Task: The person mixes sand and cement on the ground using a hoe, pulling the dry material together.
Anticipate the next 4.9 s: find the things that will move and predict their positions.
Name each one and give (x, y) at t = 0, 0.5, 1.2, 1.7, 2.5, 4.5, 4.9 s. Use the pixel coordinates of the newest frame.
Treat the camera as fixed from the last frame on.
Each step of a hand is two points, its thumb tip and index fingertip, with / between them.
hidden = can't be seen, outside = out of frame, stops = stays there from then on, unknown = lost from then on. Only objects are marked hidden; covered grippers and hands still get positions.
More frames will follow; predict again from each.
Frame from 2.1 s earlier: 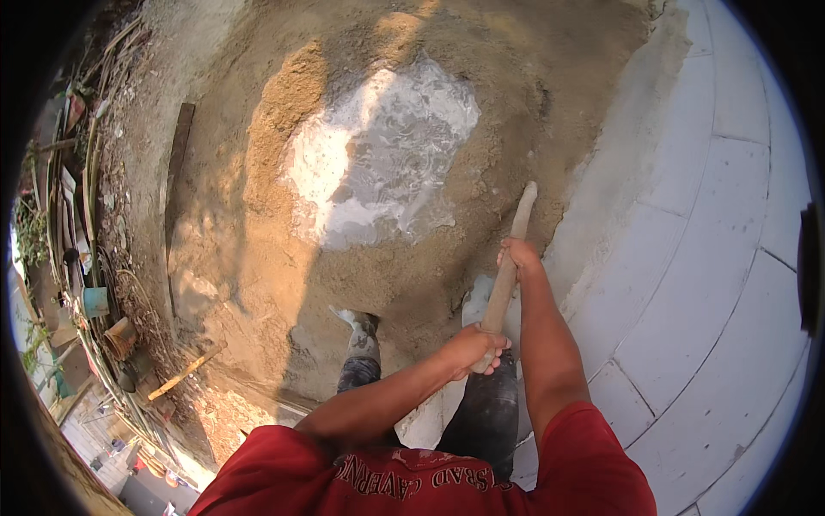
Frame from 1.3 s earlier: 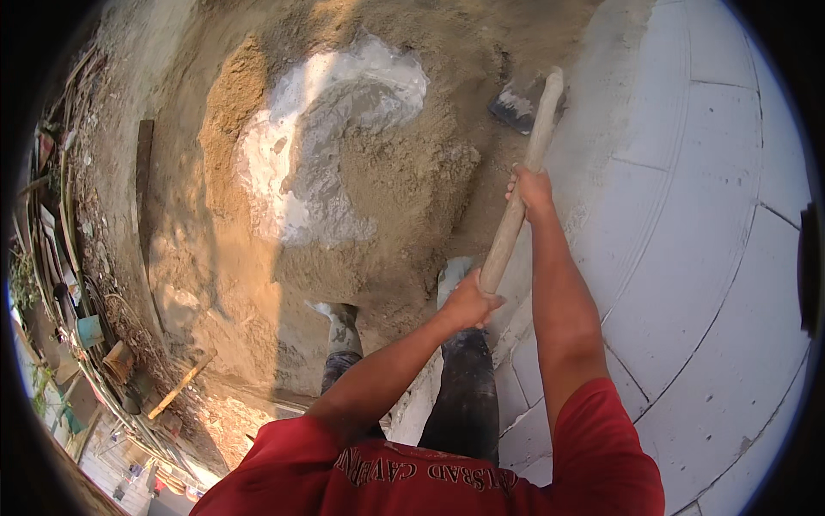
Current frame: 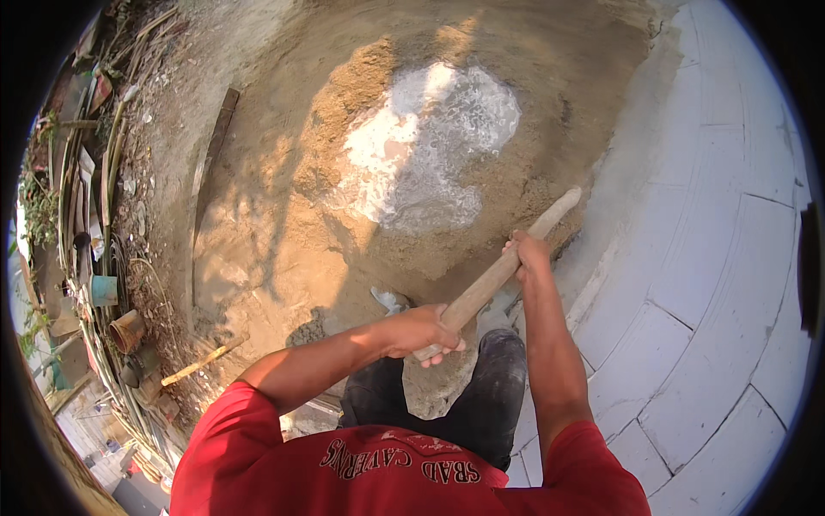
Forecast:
wooden-handled hoe: (521, 248) (577, 235) (528, 287) (478, 281) (577, 213) (323, 268) (406, 308)
left hand: (463, 343)/(460, 334) (532, 341)/(523, 321) (517, 385)/(512, 377) (395, 363)/(392, 354) (560, 292)/(553, 282) (249, 362)/(250, 341) (308, 403)/(301, 387)
right hand: (515, 231)/(514, 235) (564, 233)/(570, 232) (516, 291)/(517, 294) (467, 265)/(465, 268) (569, 200)/(574, 200) (330, 245)/(332, 245) (381, 311)/(390, 309)

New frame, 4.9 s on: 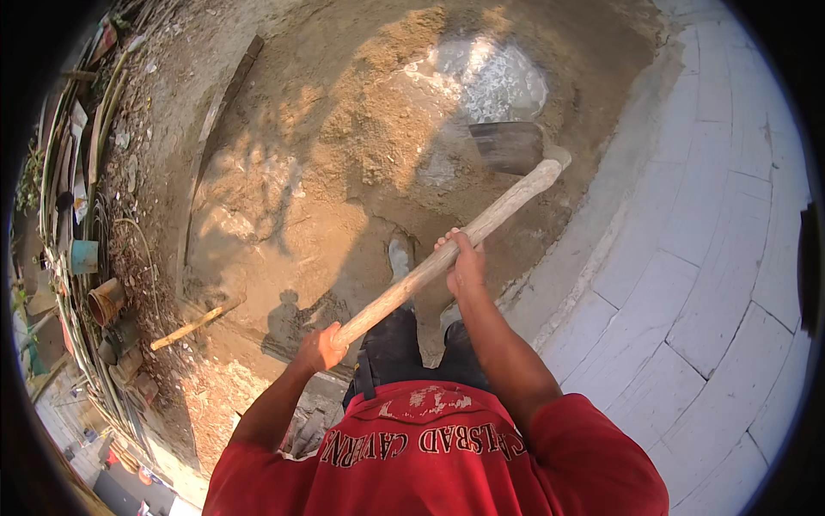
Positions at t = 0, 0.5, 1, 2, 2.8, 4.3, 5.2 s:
wooden-handled hoe: (474, 232) (557, 258) (540, 257) (472, 232) (533, 265) (530, 199) (513, 153)
left hand: (347, 347)/(337, 330) (485, 353)/(478, 342) (522, 339)/(515, 335) (284, 324)/(296, 292) (489, 338)/(483, 328) (506, 263)/(476, 266) (357, 205)/(353, 188)
right hand: (454, 232)/(460, 232) (548, 253)/(552, 253) (530, 254)/(536, 256) (418, 230)/(437, 241) (524, 260)/(525, 262) (529, 192)/(526, 198) (487, 141)/(491, 147)

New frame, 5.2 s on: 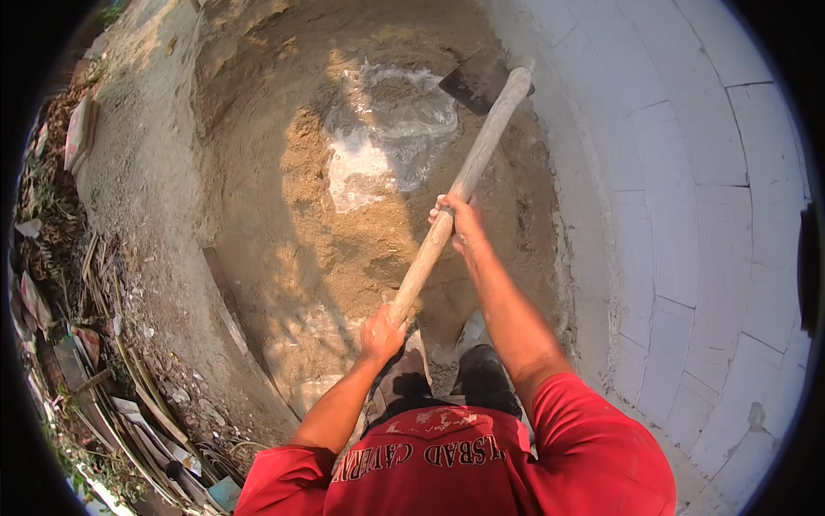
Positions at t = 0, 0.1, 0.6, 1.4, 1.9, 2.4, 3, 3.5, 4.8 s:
wooden-handled hoe: (467, 181) (480, 232) (535, 318) (525, 272) (468, 153) (398, 104) (510, 308) (521, 276) (440, 138)
left hand: (405, 321)/(391, 312) (403, 369)/(390, 360) (489, 355)/(479, 348) (505, 285)/(503, 277) (454, 234)/(444, 202) (365, 226)/(349, 203) (427, 396)/(419, 386) (497, 302)/(490, 307) (400, 267)/(383, 246)
right hand: (443, 196)/(449, 194) (452, 248)/(455, 251) (532, 311)/(531, 314) (519, 261)/(517, 264) (471, 132)/(469, 138) (392, 103)/(397, 105) (494, 311)/(495, 312) (518, 268)/(516, 271) (425, 147)/(431, 145)

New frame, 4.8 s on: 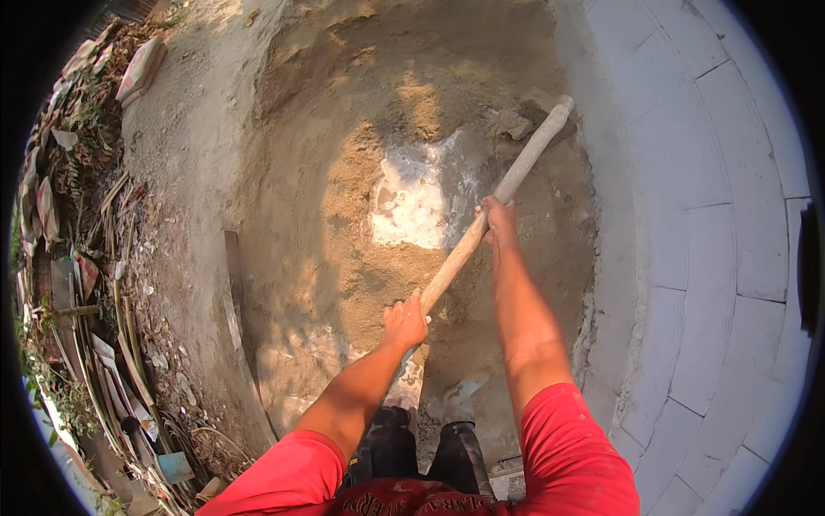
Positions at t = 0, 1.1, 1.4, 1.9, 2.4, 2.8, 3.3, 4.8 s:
wooden-handled hoe: (503, 193) (526, 398) (498, 362) (450, 347) (396, 276) (482, 245) (543, 418) (544, 291)
left hand: (427, 318)/(415, 291) (478, 444)/(472, 436) (450, 408)/(439, 399) (333, 434)/(320, 409) (338, 419)/(324, 404) (396, 406)/(383, 379) (314, 485)/(314, 481) (533, 340)/(516, 338)
right hand: (484, 199)/(490, 198) (523, 386)/(522, 387) (488, 348)/(487, 348) (441, 320)/(441, 323) (369, 295)/(378, 293) (462, 246)/(473, 243) (535, 419)/(534, 420) (523, 284)/(521, 284)

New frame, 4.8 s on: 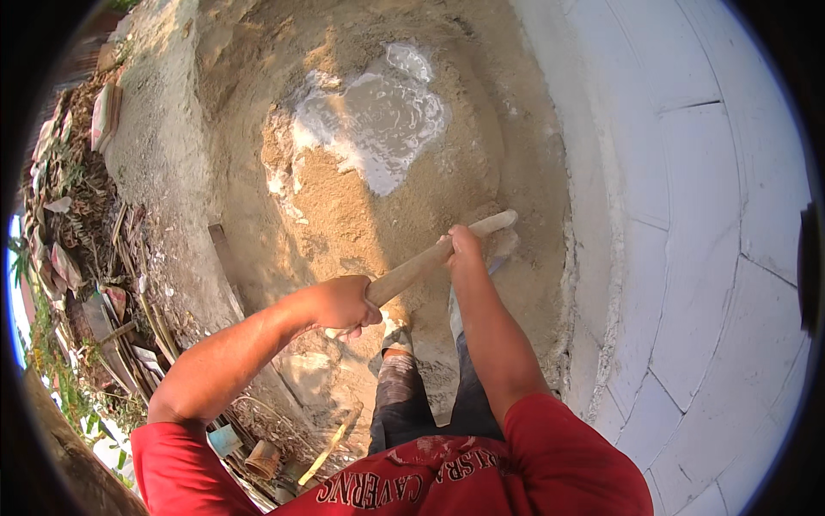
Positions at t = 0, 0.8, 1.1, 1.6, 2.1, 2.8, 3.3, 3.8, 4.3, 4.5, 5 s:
wooden-handled hoe: (451, 243) (454, 187) (511, 243) (498, 200) (435, 145) (422, 105) (346, 335) (445, 445) (444, 403) (433, 434) (431, 428)
left hand: (378, 317)/(369, 312) (370, 323)/(361, 304) (414, 369)/(410, 354) (438, 255)/(434, 258) (332, 256)/(335, 252) (427, 306)/(413, 299) (434, 478)/(425, 473) (457, 433)/(457, 433) (446, 397)/(446, 401) (443, 430)/(445, 433) (441, 419)/(446, 420)
right hand: (452, 230)/(455, 229) (416, 204)/(419, 204) (488, 248)/(488, 255) (499, 200)/(504, 204) (428, 145)/(435, 149) (388, 153)/(398, 151) (563, 207)/(567, 175) (770, 204)/(772, 177) (685, 333)/(689, 322) (665, 294)/(666, 276) (703, 242)/(700, 225)

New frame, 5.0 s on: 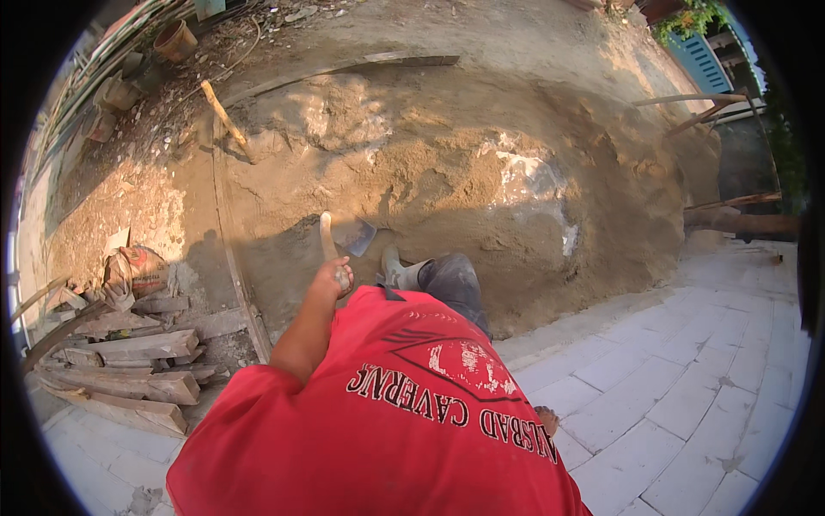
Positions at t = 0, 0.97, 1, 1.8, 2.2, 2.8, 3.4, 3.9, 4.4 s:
wooden-handled hoe: (331, 248) (306, 321) (308, 318) (305, 279) (333, 283) (345, 251) (385, 214) (405, 244) (462, 252)
left hand: (348, 257)/(343, 262) (318, 316)/(318, 317) (318, 314)/(318, 316) (319, 290)/(315, 290) (340, 296)/(335, 297) (357, 257)/(354, 257) (384, 233)/(378, 232) (407, 253)/(403, 252) (465, 254)/(460, 253)
right hand: (531, 415)/(535, 411) (523, 408)/(529, 409) (522, 409)/(529, 409) (517, 402)/(524, 402) (511, 408)/(517, 407) (508, 401)/(515, 403) (512, 401)/(516, 402) (541, 367)/(542, 368) (568, 349)/(566, 351)

